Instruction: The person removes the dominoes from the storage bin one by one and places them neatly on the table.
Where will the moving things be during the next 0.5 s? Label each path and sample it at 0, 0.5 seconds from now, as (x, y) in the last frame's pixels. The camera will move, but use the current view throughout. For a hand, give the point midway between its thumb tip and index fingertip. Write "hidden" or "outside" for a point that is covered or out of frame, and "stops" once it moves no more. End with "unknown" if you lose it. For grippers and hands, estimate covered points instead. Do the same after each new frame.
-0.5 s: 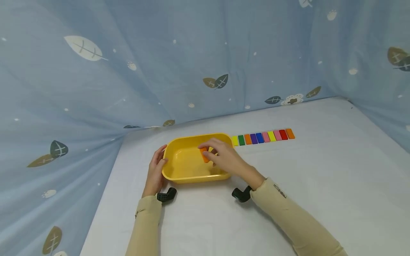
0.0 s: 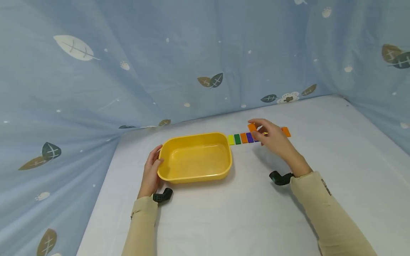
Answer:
orange domino: (252, 129) (288, 121)
right hand: (249, 127) (287, 118)

